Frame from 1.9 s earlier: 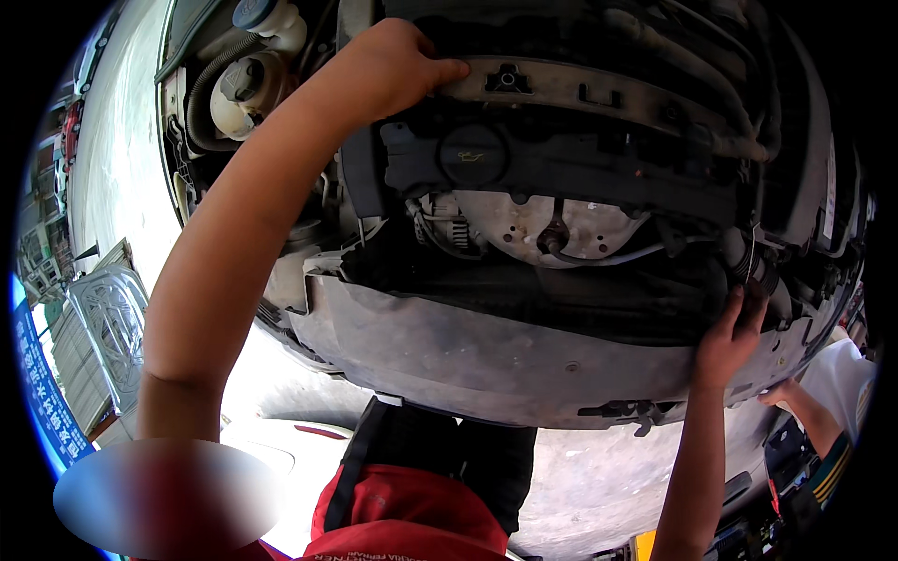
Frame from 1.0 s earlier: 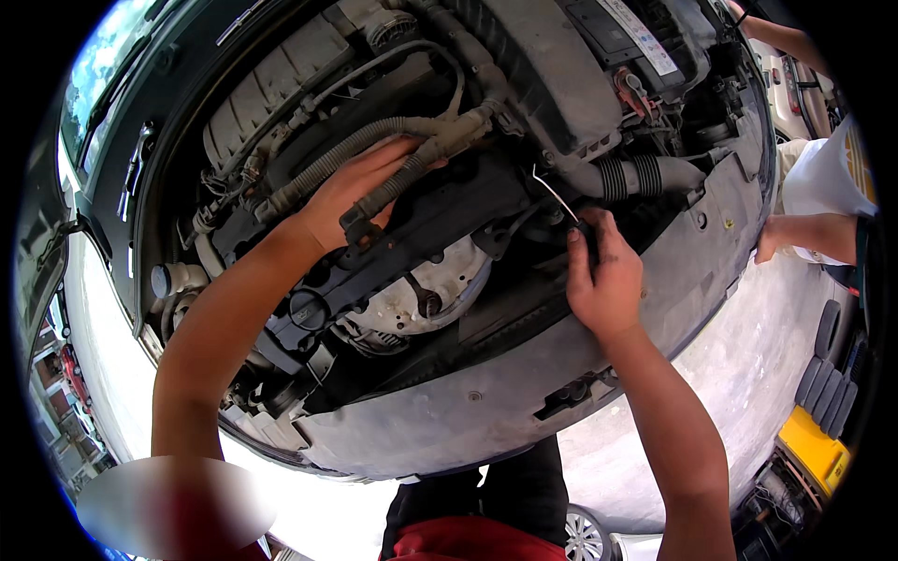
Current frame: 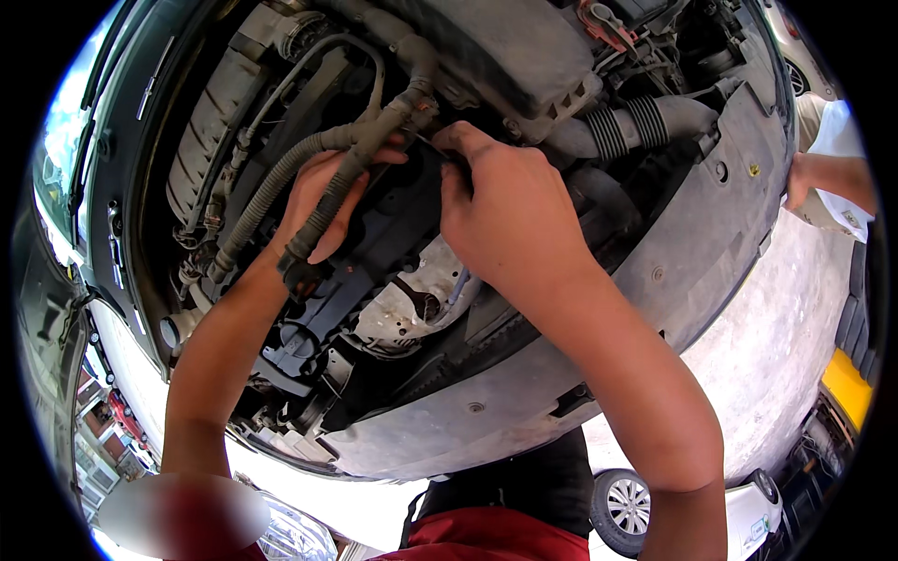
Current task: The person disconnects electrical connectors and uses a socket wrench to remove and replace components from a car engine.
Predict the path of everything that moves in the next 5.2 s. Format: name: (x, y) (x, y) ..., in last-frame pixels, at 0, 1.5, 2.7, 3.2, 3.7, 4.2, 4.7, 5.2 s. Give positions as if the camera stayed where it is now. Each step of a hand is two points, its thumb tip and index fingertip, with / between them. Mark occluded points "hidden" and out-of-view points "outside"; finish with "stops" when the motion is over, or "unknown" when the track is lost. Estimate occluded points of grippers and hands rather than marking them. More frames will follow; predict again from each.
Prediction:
metal hook pick with black handle: (449, 156) (456, 148) hidden hidden hidden hidden (481, 176) (557, 275)
short corrugated breather hose with connector: (334, 196) (341, 193) (332, 199) (335, 194) (348, 196) (343, 184) (340, 186) (345, 178)
long curved corrugated breather hose with connector: (274, 182) (267, 180) (259, 192) (261, 192) (260, 199) (256, 189) (262, 187) (263, 201)
left hand: (361, 173)/(397, 157) (365, 176)/(391, 144) (357, 178)/(382, 143) (363, 175)/(390, 139) (367, 192)/(361, 146) (370, 185)/(349, 150) (320, 235)/(308, 210) (311, 252)/(298, 199)
right hand: (458, 180)/(453, 153) (469, 164)/(459, 145) (431, 114)/(454, 116) (436, 102)/(464, 107) (435, 123)/(462, 124) (427, 98)/(457, 108) (480, 194)/(496, 188) (567, 276)/(572, 249)

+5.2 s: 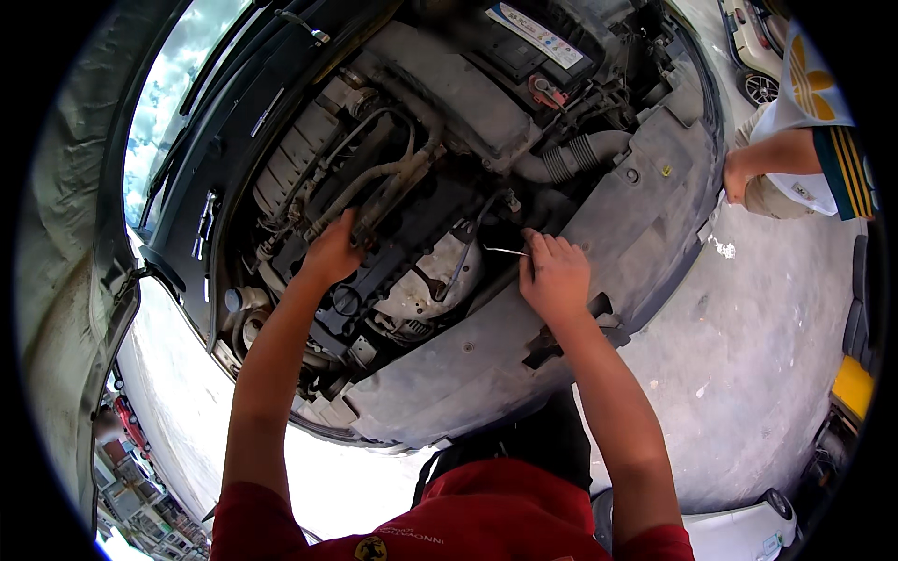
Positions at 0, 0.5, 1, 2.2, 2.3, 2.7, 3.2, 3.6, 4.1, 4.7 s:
metal hook pick with black handle: (519, 252) (512, 251) (512, 254) (466, 201) (470, 215) (496, 246) (503, 271) (552, 267) (543, 252) (547, 264)
ignition coil pack with four boots: hidden hidden hidden (404, 256) (405, 270) (413, 308) (414, 322) (364, 324) (212, 112) (230, 94)
left hand: (358, 247)/(352, 210) (361, 244)/(358, 202) (354, 260)/(345, 219) (398, 293)/(385, 264) (401, 300)/(391, 272) (420, 325)/(415, 303) (423, 351)/(420, 327) (340, 381)/(307, 346) (202, 141)/(198, 111) (216, 88)/(222, 72)
right hand: (527, 254)/(527, 235) (521, 252)/(521, 238) (520, 256)/(519, 241) (439, 214)/(458, 213) (447, 225)/(463, 223) (474, 258)/(489, 258) (482, 281)/(496, 279) (524, 270)/(520, 274) (522, 255)/(522, 269) (524, 265)/(526, 280)

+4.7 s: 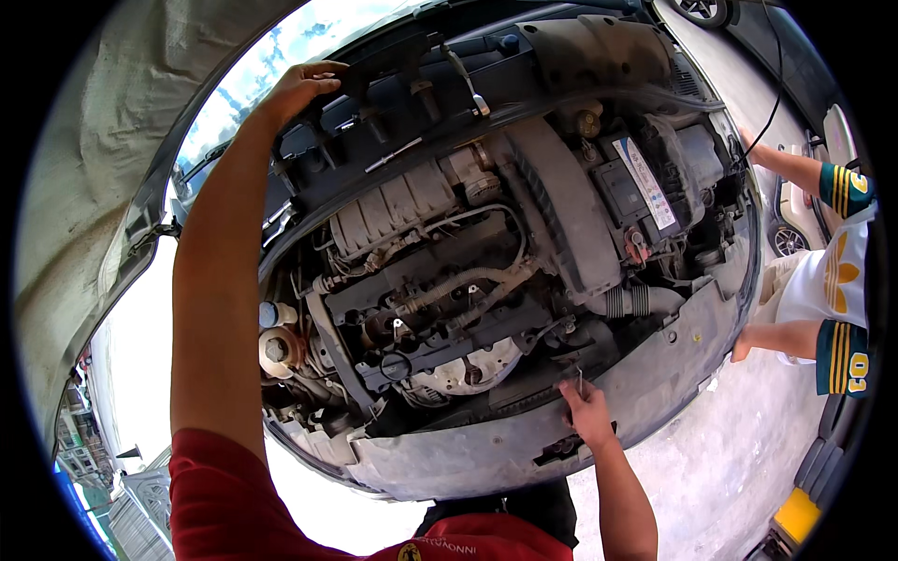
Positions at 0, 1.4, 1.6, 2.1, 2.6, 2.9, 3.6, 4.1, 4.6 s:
metal hook pick with black handle: (581, 386) (586, 382) (592, 384) (597, 385) (547, 383) (475, 355) (495, 393) (588, 537) (538, 479)
left hand: (338, 85)/(348, 69) (442, 322)/(445, 305) (459, 298)/(464, 283) (481, 300)/(481, 288) (410, 375)/(410, 372) (420, 430)/(421, 423) (431, 452)/(437, 444) (540, 488)/(554, 479) (524, 470)/(537, 448)
right hand: (563, 382)/(558, 392) (566, 384)/(559, 387) (570, 382)/(563, 384) (574, 382)/(566, 386) (538, 377)/(542, 369) (470, 346)/(472, 329) (499, 370)/(486, 362) (579, 530)/(582, 523) (525, 479)/(523, 469)

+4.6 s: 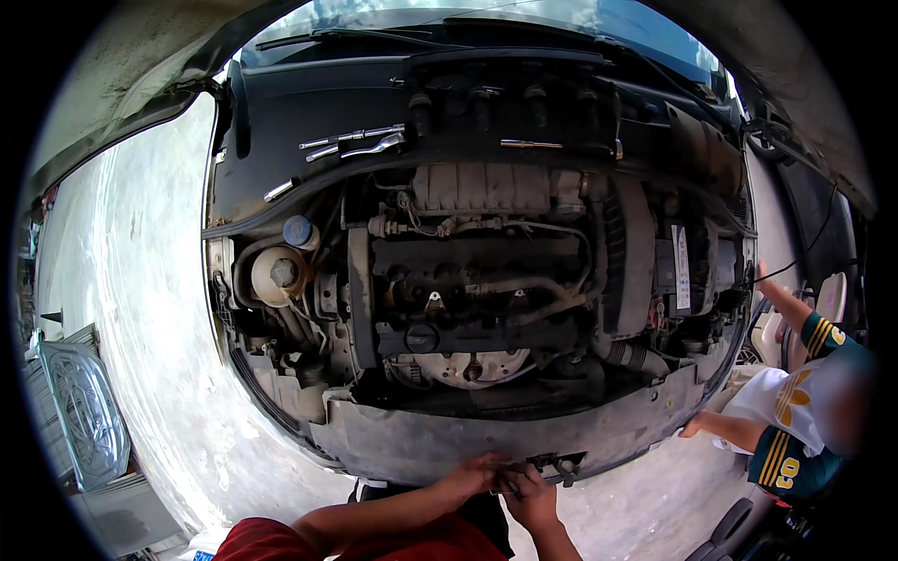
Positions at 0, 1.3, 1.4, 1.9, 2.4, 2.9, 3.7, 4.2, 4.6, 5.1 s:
metal hook pick with black handle: (514, 485) (533, 484) (533, 486) (528, 502) (584, 491) (563, 465) (549, 434) (544, 440) (540, 445) (534, 439)
left hand: (495, 475)/(509, 457) (466, 298)/(468, 289) (475, 297)/(476, 289) (425, 386)/(417, 379) (508, 514)/(493, 512) (459, 297)/(458, 266) (466, 309)/(463, 294) (465, 306)/(465, 293) (460, 291)/(453, 297) (483, 277)/(452, 285)
right hand: (500, 483)/(503, 473) (517, 475)/(517, 469) (518, 477)/(519, 470) (512, 492)/(512, 488) (578, 484)/(577, 482) (553, 453)/(552, 453) (534, 430)/(531, 421) (530, 433)/(533, 428) (526, 436)/(527, 426) (522, 428)/(525, 422)

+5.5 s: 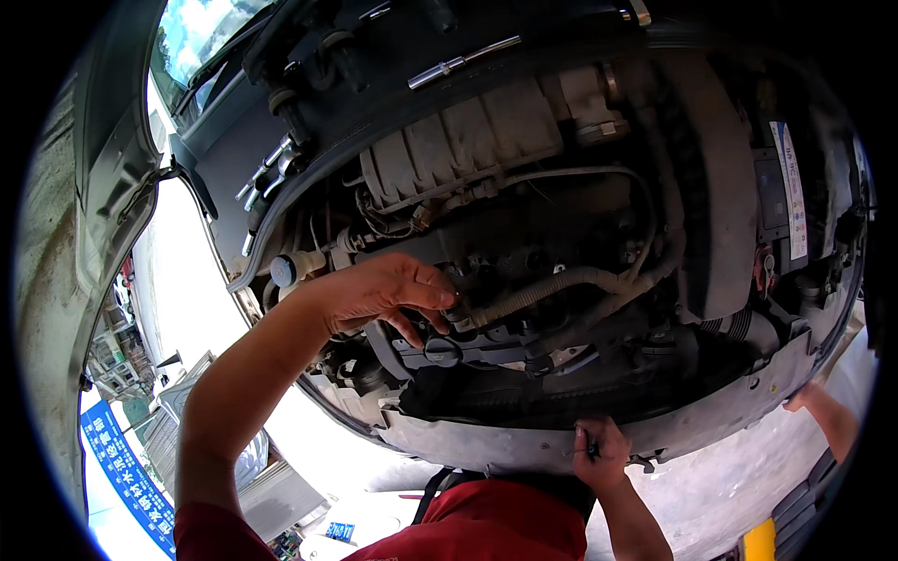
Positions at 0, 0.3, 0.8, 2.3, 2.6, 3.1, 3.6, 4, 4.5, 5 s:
metal hook pick with black handle: (592, 447) (593, 444) (600, 440) (233, 74) (226, 80) (668, 422) (643, 499) (640, 499) (605, 502) (609, 503)
left hand: (454, 297)/(451, 306) (452, 270)/(453, 280) (344, 270)/(370, 279) (237, 97)/(243, 93) (233, 251)/(251, 239) (502, 289)/(506, 276) (530, 256)/(543, 239) (504, 268)/(509, 247) (538, 259)/(551, 246) (502, 265)/(506, 248)
right hand: (581, 429)/(581, 423) (582, 429)/(583, 423) (589, 424)/(587, 420) (237, 100)/(257, 86) (240, 104)/(256, 82) (660, 413)/(662, 415) (642, 490)/(640, 491) (635, 496)/(635, 494) (596, 500)/(603, 495) (600, 503)/(605, 498)

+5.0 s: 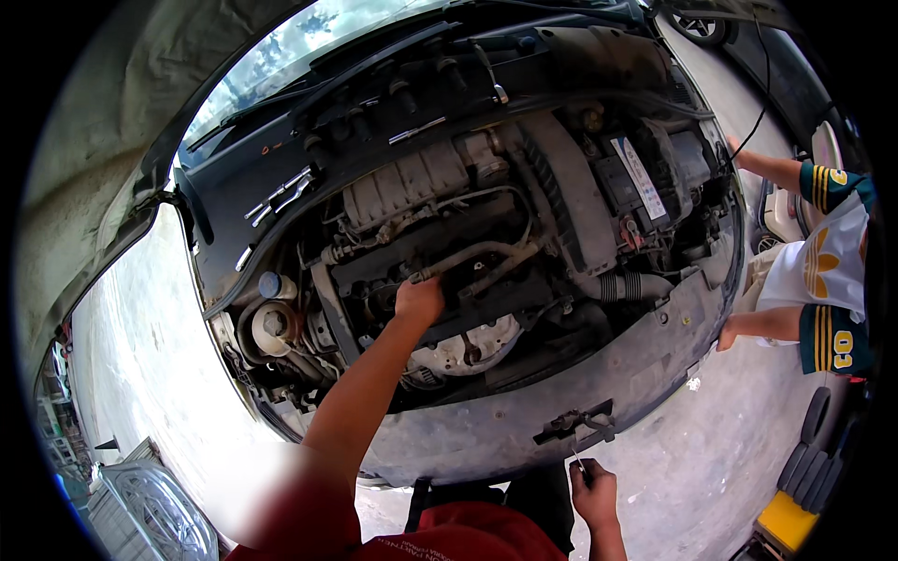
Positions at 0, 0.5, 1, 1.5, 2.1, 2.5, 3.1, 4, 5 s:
metal hook pick with black handle: (582, 468) (574, 466) (571, 469) (571, 469) (568, 468) (569, 471) (563, 470) (552, 456) (495, 327)
left hand: (435, 293)/(437, 281) (446, 283)/(447, 270) (444, 289)/(445, 266) (438, 296)/(444, 282) (449, 284)/(450, 279) (463, 271)/(459, 271) (429, 287)/(427, 278) (382, 338)/(383, 309) (433, 321)/(435, 308)
right hand: (573, 469)/(577, 467) (565, 468)/(568, 467) (562, 469)/(566, 468) (562, 468)/(565, 469) (559, 469)/(563, 466) (559, 472)/(564, 474) (553, 469)/(559, 467) (543, 462)/(549, 456) (472, 327)/(473, 324)

